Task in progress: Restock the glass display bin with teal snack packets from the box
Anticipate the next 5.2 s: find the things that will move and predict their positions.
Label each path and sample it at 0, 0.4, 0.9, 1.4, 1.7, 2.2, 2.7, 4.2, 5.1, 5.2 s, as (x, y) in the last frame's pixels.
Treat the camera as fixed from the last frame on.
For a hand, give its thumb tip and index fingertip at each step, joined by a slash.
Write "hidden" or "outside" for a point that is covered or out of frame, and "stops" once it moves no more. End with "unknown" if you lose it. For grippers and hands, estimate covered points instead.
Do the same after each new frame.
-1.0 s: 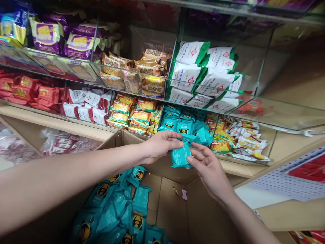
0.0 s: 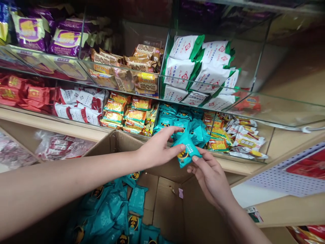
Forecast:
teal snack packet: (186, 150) (182, 151) (183, 149) (187, 130) hidden hidden hidden hidden hidden hidden
bunch of teal snack packets: hidden hidden hidden hidden hidden hidden hidden (194, 131) (217, 137) (216, 137)
left hand: (184, 149)/(185, 134) (186, 147)/(178, 144) (182, 140)/(181, 140) (177, 138)/(184, 129) (190, 129)/(192, 116) (185, 127)/(188, 117) (186, 126)/(185, 117) (187, 144)/(191, 133) (182, 137)/(182, 133) (182, 137)/(182, 133)
right hand: (195, 157)/(192, 149) (183, 168)/(190, 154) (189, 161)/(187, 156) (203, 123)/(201, 125) (196, 120)/(195, 119) (193, 115)/(190, 115) (197, 118)/(193, 118) (194, 139)/(193, 132) (229, 140)/(226, 132) (226, 140)/(223, 133)

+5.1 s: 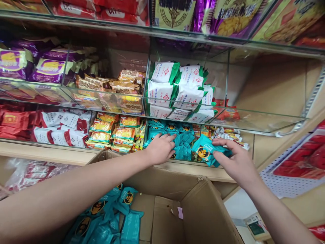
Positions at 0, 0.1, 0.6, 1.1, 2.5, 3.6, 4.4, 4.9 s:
bunch of teal snack packets: (206, 150) (206, 150) (189, 149) (189, 142) (177, 168) (157, 169) (148, 183) (149, 185)
left hand: (174, 152)/(173, 148) (174, 152)/(174, 148) (173, 153)/(174, 148) (172, 153)/(172, 148) (179, 175)/(187, 153) (160, 169)/(158, 157) (151, 181)/(156, 166) (151, 181)/(156, 159)
right hand: (217, 152)/(214, 145) (215, 152)/(211, 145) (193, 150)/(186, 146) (191, 149)/(188, 135) (178, 170)/(179, 154) (159, 180)/(157, 159) (156, 156)/(155, 148) (157, 149)/(156, 145)

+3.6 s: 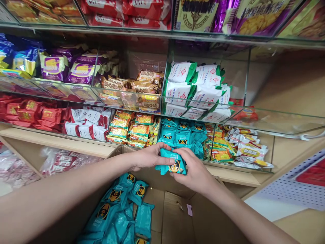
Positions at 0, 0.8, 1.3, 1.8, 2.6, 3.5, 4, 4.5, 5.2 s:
bunch of teal snack packets: (172, 163) (163, 175) (163, 177) (165, 172) (167, 163) (164, 195) (164, 196) (173, 185) (169, 181)
teal snack packet: hidden hidden hidden hidden hidden (186, 151) (186, 151) (183, 158) (184, 135)
left hand: (175, 163)/(172, 153) (166, 173)/(169, 161) (166, 173)/(169, 155) (169, 168)/(166, 144) (171, 161)/(170, 147) (162, 204)/(172, 184) (163, 205)/(173, 182) (175, 188)/(184, 160) (170, 185)/(176, 150)
right hand: (173, 173)/(171, 154) (170, 152)/(168, 144) (170, 146)/(169, 141) (172, 132)/(172, 134) (179, 142)/(179, 141) (200, 131)/(197, 131) (204, 131)/(201, 129) (187, 171)/(183, 159) (184, 137)/(181, 126)

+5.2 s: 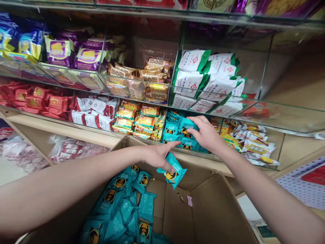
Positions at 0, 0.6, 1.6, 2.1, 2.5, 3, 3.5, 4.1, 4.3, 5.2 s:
bunch of teal snack packets: (173, 171) (174, 166) (174, 166) (174, 166) (171, 193) (165, 222) (165, 216) (171, 206) (183, 183) (186, 174)
pair of teal snack packets: hidden hidden hidden (203, 130) (195, 201) (185, 221) stops
left hand: (174, 174)/(180, 142) (176, 167)/(173, 134) (176, 167)/(178, 137) (176, 166)/(178, 137) (170, 199)/(188, 170) (163, 230)/(175, 217) (165, 223)/(180, 213) (171, 211)/(185, 200) (184, 188)/(192, 160) (197, 160)/(197, 158)
right hand: (189, 129)/(187, 118) (192, 125)/(191, 123) (201, 130)/(198, 125) (208, 127)/(205, 124) (208, 209)/(195, 199) (198, 178)/(196, 181) (199, 139)/(196, 135) (198, 143)/(198, 132) (202, 139)/(201, 128) (206, 132)/(203, 133)

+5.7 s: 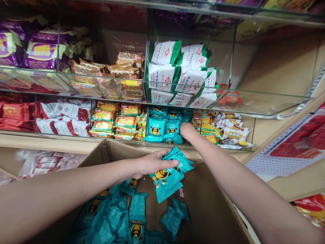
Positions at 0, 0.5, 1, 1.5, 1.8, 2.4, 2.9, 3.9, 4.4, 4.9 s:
bunch of teal snack packets: (169, 175) (170, 170) (171, 165) (162, 154) (163, 156) (166, 166) (167, 168) (162, 154) (145, 128) (145, 126)
teal snack packet: hidden hidden hidden hidden hidden hidden hidden hidden (188, 126) (177, 124)

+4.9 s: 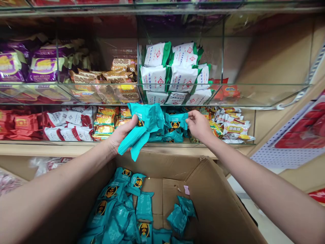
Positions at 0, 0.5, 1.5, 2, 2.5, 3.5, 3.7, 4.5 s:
bunch of teal snack packets: (142, 127) (158, 206) stops
teal snack packet: (176, 123) (180, 193) (181, 190) stops
stack of teal snack packets: hidden hidden hidden hidden hidden (195, 162) (181, 166) (169, 157)
left hand: (138, 116)/(146, 126) (160, 221)/(163, 199) (176, 199)/(173, 188) (175, 118)/(179, 105) (171, 120)/(174, 110) (205, 170)/(187, 134) (194, 172)/(176, 143) (177, 156)/(176, 152)
right hand: (187, 120)/(185, 117) (188, 184)/(181, 182) (179, 112)/(180, 109) (181, 111)/(179, 110) (182, 114)/(180, 108) (200, 158)/(199, 146) (192, 146)/(187, 143) (186, 135)/(185, 129)

